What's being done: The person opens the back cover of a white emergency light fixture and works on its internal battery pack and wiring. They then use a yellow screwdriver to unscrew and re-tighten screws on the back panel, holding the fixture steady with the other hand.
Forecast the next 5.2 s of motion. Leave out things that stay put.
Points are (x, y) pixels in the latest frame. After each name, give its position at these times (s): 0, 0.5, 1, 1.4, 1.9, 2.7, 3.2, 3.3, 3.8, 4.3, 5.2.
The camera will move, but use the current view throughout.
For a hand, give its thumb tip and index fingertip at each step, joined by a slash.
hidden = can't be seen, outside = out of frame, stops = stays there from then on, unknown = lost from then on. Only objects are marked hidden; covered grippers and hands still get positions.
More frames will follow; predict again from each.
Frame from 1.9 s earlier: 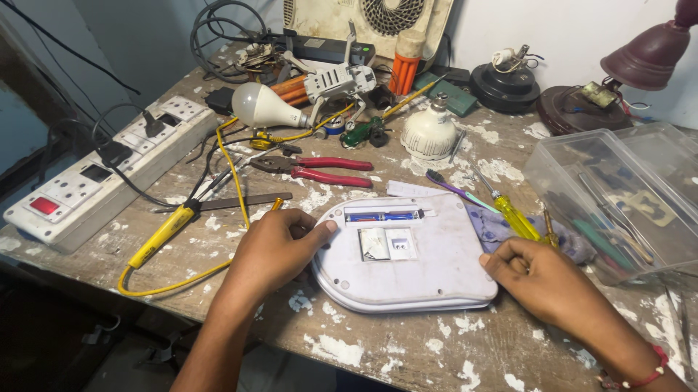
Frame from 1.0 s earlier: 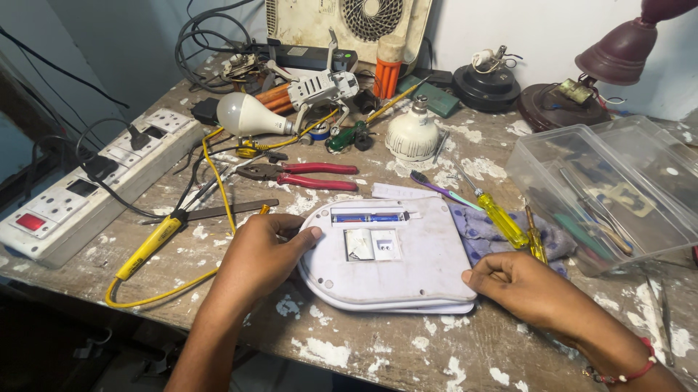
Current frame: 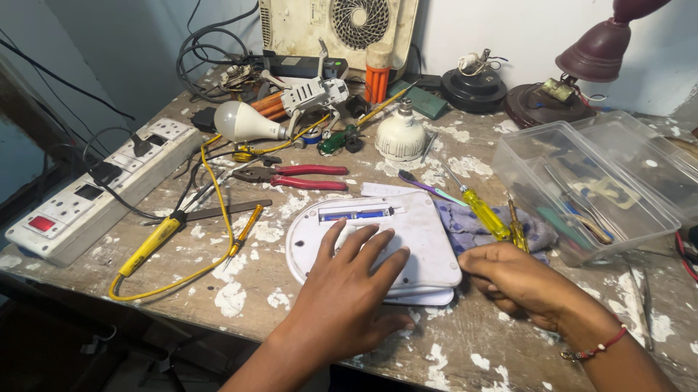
white plastic light fixture: (374, 248) (368, 246) (369, 244) (370, 248) (372, 252) (376, 254) (387, 255) (390, 256) (391, 256) (388, 258) (384, 261)
left hand: (407, 324)/(402, 252) (402, 311)/(404, 254) (405, 311)/(400, 253) (309, 230)/(281, 236) (309, 240)/(293, 242) (308, 231)/(304, 239) (317, 233)/(314, 243) (320, 235)/(315, 244) (322, 236)/(320, 240) (324, 238)/(322, 237) (321, 236)/(320, 230)
right hand: (461, 259)/(463, 277) (437, 303)/(454, 305) (461, 267)/(466, 288) (448, 242)/(447, 264) (445, 253)/(449, 268) (454, 262)/(452, 272) (464, 249)/(477, 252) (460, 262)/(487, 268) (462, 268)/(477, 284) (455, 276)/(480, 291) (464, 289)/(486, 290)

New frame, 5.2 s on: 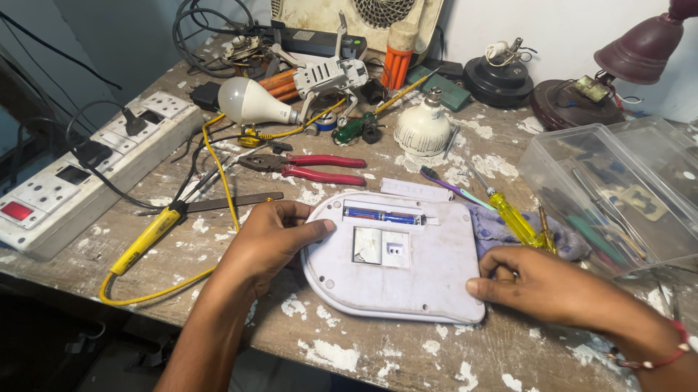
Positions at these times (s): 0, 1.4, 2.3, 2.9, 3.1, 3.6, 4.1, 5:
white plastic light fixture: (394, 256) (396, 269) (402, 269) (403, 271) (402, 270) (393, 270) (398, 261) (409, 259)
large yellow-handled screwdriver: (504, 208) (504, 208) (504, 208) (504, 208) (504, 208) (510, 222) (516, 156) (424, 176)
left hand: (330, 228)/(327, 220) (323, 244)/(323, 232) (337, 246)/(333, 238) (340, 247)/(336, 238) (339, 246)/(334, 239) (327, 242)/(323, 228) (334, 233)/(332, 221) (346, 230)/(342, 220)
right hand: (474, 288)/(495, 290) (321, 224)/(332, 232) (345, 217)/(341, 216) (347, 222)/(332, 207) (383, 191)/(378, 175) (500, 221)/(509, 206) (514, 158)/(516, 136) (429, 173)/(450, 157)

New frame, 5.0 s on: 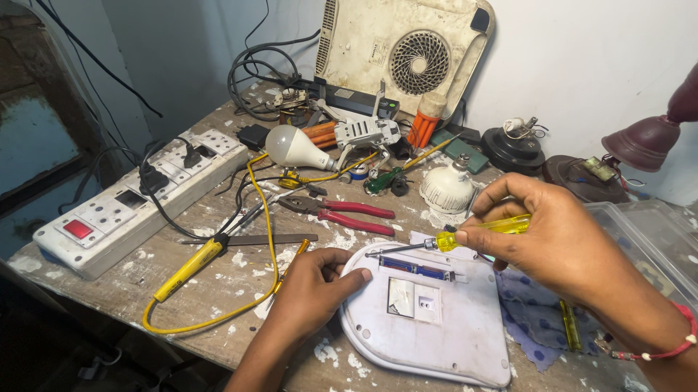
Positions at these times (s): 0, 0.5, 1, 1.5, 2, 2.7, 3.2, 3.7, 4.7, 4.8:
white plastic light fixture: (425, 313) (422, 312) (418, 315) (414, 319) (402, 319) (405, 324) stops
large yellow-handled screwdriver: (458, 238) (444, 222) (423, 208) (414, 199) (405, 202) (393, 200) (392, 204) (390, 203) (399, 205) (400, 205)
left hand: (367, 278)/(360, 266) (364, 280)/(358, 268) (360, 282)/(352, 271) (354, 286)/(347, 274) (342, 284)/(339, 269) (345, 290)/(335, 280) stops
right hand: (455, 233)/(473, 220) (454, 217)/(462, 188) (425, 209)/(418, 170) (390, 196)/(393, 142) (378, 192)/(385, 127) (398, 199)/(393, 138) (404, 197)/(397, 147) (396, 200)/(390, 151) (386, 203)/(401, 157) (386, 200)/(406, 154)

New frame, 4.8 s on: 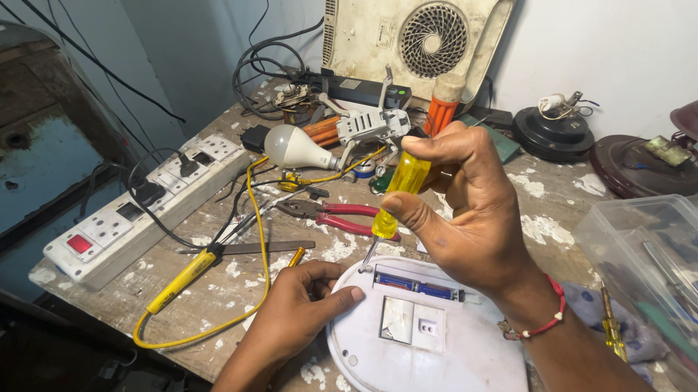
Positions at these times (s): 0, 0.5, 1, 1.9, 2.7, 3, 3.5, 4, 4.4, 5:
large yellow-handled screwdriver: (392, 212) (387, 215) (388, 213) (384, 217) (380, 217) (379, 214) (378, 211) (372, 214) stops
right hand: (389, 202)/(409, 149) (382, 206)/(401, 152) (386, 204)/(413, 156) (380, 209)/(389, 154) (393, 207)/(397, 166) (389, 205)/(400, 161) (387, 195)/(405, 156) (385, 203)/(397, 165) (365, 217)/(379, 163) (379, 214)/(371, 156)

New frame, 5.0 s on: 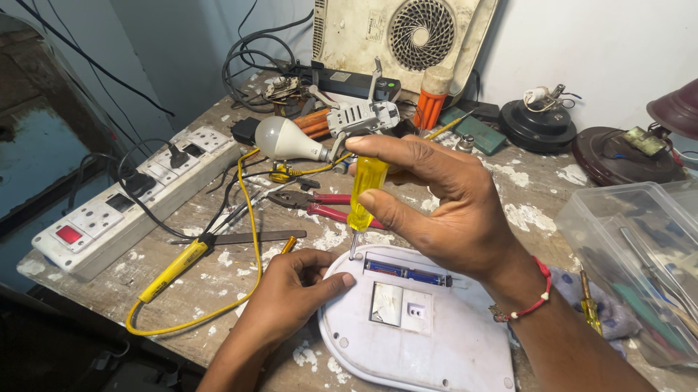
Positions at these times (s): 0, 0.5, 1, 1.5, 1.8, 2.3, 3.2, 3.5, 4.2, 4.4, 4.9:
white plastic light fixture: (414, 318) (415, 320) (415, 321) (415, 321) (415, 320) (414, 320) (413, 321) (413, 321) (412, 320) (414, 320) (424, 307)
large yellow-handled screwdriver: (362, 207) (369, 198) (376, 198) (372, 203) (369, 203) (368, 203) (366, 205) (373, 201) (378, 198) (379, 202) (393, 197)
left hand: (348, 282)/(344, 266) (349, 284)/(346, 268) (348, 283)/(345, 269) (348, 285)/(346, 271) (347, 285)/(344, 270) (347, 284)/(344, 270) (347, 284)/(344, 270) (347, 284)/(345, 268) (345, 284)/(341, 267) (347, 282)/(344, 265) (360, 271)/(356, 256)
right hand: (367, 202)/(358, 145) (378, 181)/(366, 128) (370, 188)/(369, 134) (367, 194)/(366, 132) (377, 188)/(360, 130) (362, 189)/(362, 132) (363, 194)/(368, 139) (376, 188)/(377, 132) (387, 175)/(383, 128) (391, 189)/(372, 144) (399, 179)/(398, 131)

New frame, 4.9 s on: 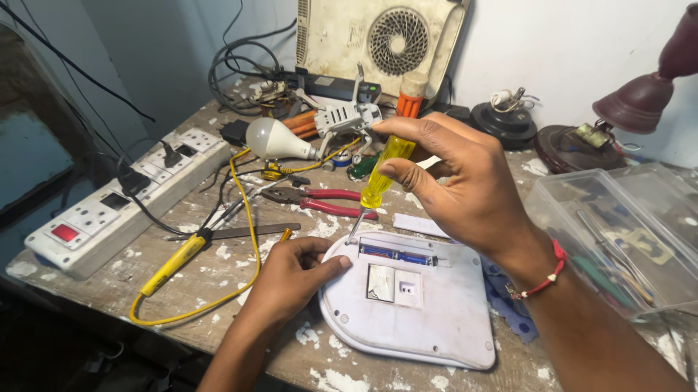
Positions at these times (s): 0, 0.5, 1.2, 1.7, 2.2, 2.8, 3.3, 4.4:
white plastic light fixture: (407, 296) (413, 287) (415, 289) (412, 292) (407, 292) (399, 291) (380, 285) (381, 284)
large yellow-handled screwdriver: (377, 187) (387, 184) (374, 186) (395, 202) (395, 205) (435, 186) (416, 234) (504, 198)
left hand: (346, 266)/(341, 253) (355, 255)/(352, 246) (357, 258)/(351, 253) (354, 263)/(347, 255) (348, 263)/(342, 255) (340, 258)/(335, 251) (320, 249)/(316, 244) (316, 243)/(309, 232)
right hand: (382, 171)/(379, 128) (400, 175)/(377, 149) (369, 172)/(395, 149) (416, 214)/(411, 187) (388, 193)/(439, 190) (441, 178)/(476, 179) (433, 239)/(441, 235) (517, 204)/(519, 192)

